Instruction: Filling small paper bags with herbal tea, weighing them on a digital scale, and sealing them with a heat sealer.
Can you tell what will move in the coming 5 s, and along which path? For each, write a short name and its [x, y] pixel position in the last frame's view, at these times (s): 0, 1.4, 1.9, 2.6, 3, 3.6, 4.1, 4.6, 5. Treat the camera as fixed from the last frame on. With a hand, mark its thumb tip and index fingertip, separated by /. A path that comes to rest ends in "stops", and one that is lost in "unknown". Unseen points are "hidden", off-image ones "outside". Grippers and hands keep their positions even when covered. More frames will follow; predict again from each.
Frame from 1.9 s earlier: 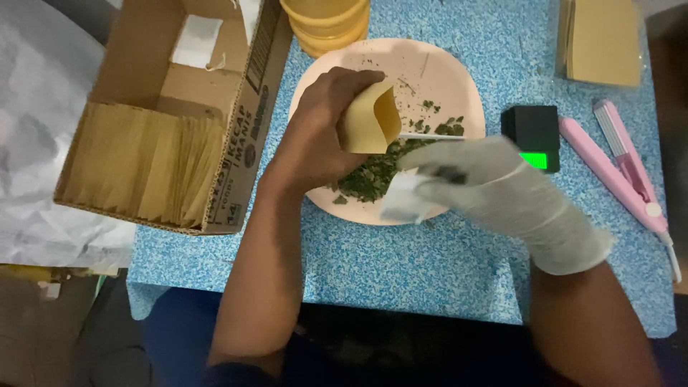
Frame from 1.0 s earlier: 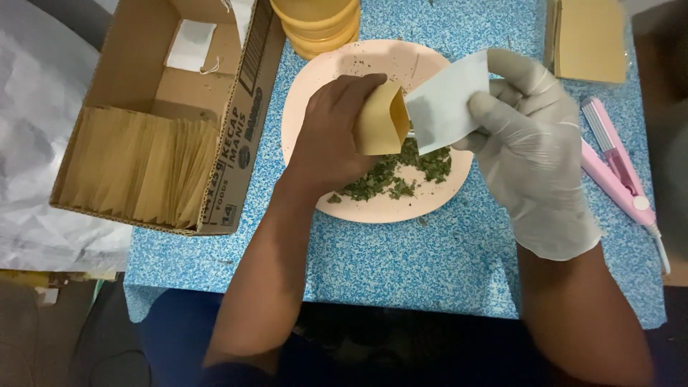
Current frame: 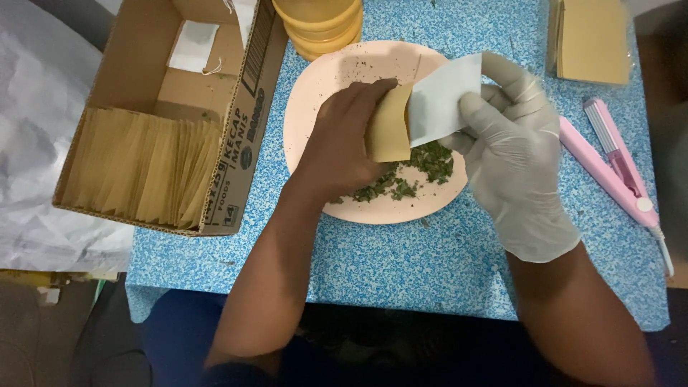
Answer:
brown paper pouch: [388, 127] [395, 127] [399, 130] [404, 134] [407, 138] [390, 131] [389, 148] [389, 167] [395, 177]
white tea bag: [443, 101] [429, 116] [427, 116] hidden hidden hidden hidden hidden hidden
left hand: [393, 164]/[394, 83] [388, 163]/[393, 85] [386, 174]/[397, 89] [388, 171]/[404, 91] [390, 175]/[410, 94] [390, 164]/[400, 84] [390, 178]/[416, 107] [390, 187]/[428, 128] [399, 193]/[438, 163]
right hand: [469, 100]/[481, 62] [424, 122]/[451, 68] [429, 123]/[448, 72] [431, 133]/[436, 84] [428, 143]/[425, 88] [426, 135]/[419, 127] [408, 150]/[416, 154] [394, 168]/[418, 169] [402, 161]/[425, 180]

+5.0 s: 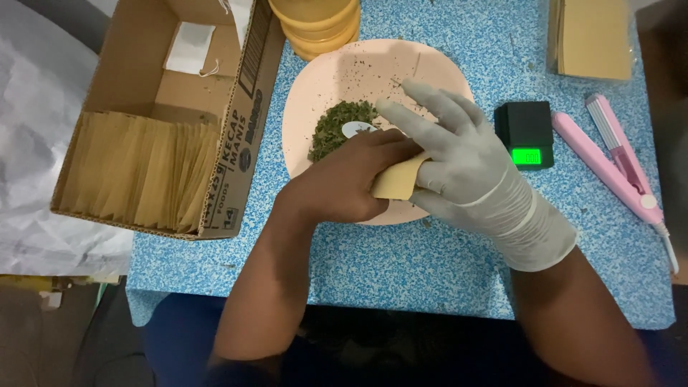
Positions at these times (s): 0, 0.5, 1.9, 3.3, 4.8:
brown paper pouch: [396, 178] [395, 181] [392, 171] [387, 121] [403, 142]
left hand: [400, 195]/[439, 165] [390, 200]/[435, 169] [397, 190]/[428, 132] [396, 159]/[377, 59] [408, 131]/[402, 105]
right hand: [403, 162]/[426, 181] [402, 161]/[418, 179] [403, 152]/[427, 181] [426, 128]/[429, 84] [432, 122]/[464, 63]

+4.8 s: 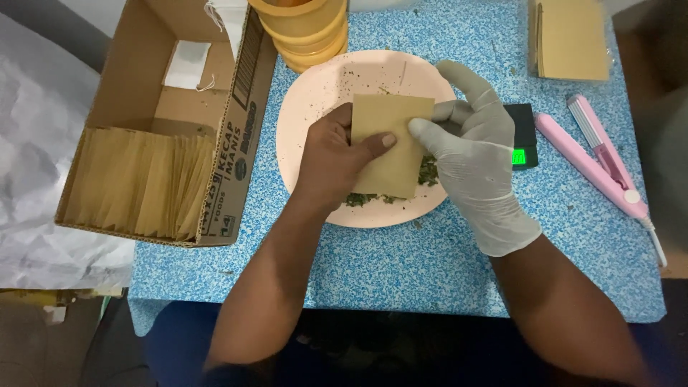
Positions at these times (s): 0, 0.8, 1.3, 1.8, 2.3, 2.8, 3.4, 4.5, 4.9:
brown paper pouch: [389, 145] [391, 132] [391, 133] [386, 136] [389, 137] [402, 141] [378, 133] [376, 144] [379, 146]
pink heat sealer: [595, 162] [595, 162] [595, 162] [595, 162] [588, 139] [626, 124] [419, 116] [406, 121] [406, 122]
left hand: [393, 135]/[388, 110] [389, 132]/[379, 112] [389, 132]/[382, 109] [375, 120]/[379, 123] [381, 123]/[387, 115] [391, 130]/[396, 134] [361, 125]/[361, 113] [361, 131]/[365, 113] [362, 130]/[366, 119]
right hand: [415, 125]/[443, 69] [409, 134]/[442, 66] [408, 136]/[437, 67] [505, 70]/[509, 48] [565, 160]/[589, 133] [558, 124]/[567, 104] [410, 143]/[422, 79] [397, 144]/[408, 94] [397, 144]/[408, 95]

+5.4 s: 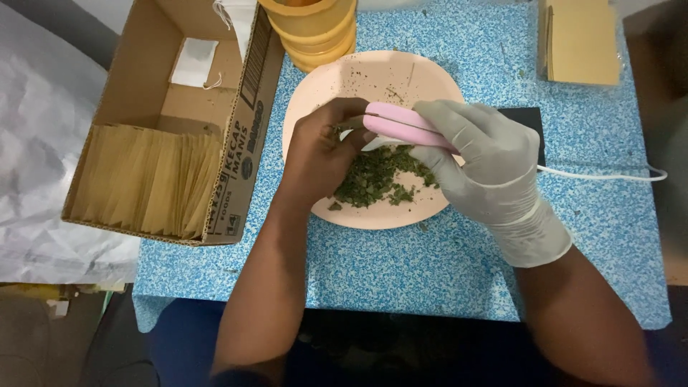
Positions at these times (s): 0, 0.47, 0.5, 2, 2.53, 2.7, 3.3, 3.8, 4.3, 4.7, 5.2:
left hand: [370, 133]/[370, 108] [338, 121]/[352, 97] [338, 120]/[352, 96] [338, 113]/[348, 94] [337, 112]/[347, 95] [339, 113]/[347, 96] [341, 116]/[350, 96] [340, 117]/[350, 96] [342, 120]/[351, 95] stops
right hand: [413, 138]/[422, 105] [413, 131]/[424, 103] [412, 131]/[424, 104] [419, 126]/[430, 97] [423, 126]/[430, 99] [422, 126]/[430, 99] [420, 126]/[429, 101] [422, 125]/[430, 99] [419, 127]/[429, 101] stops

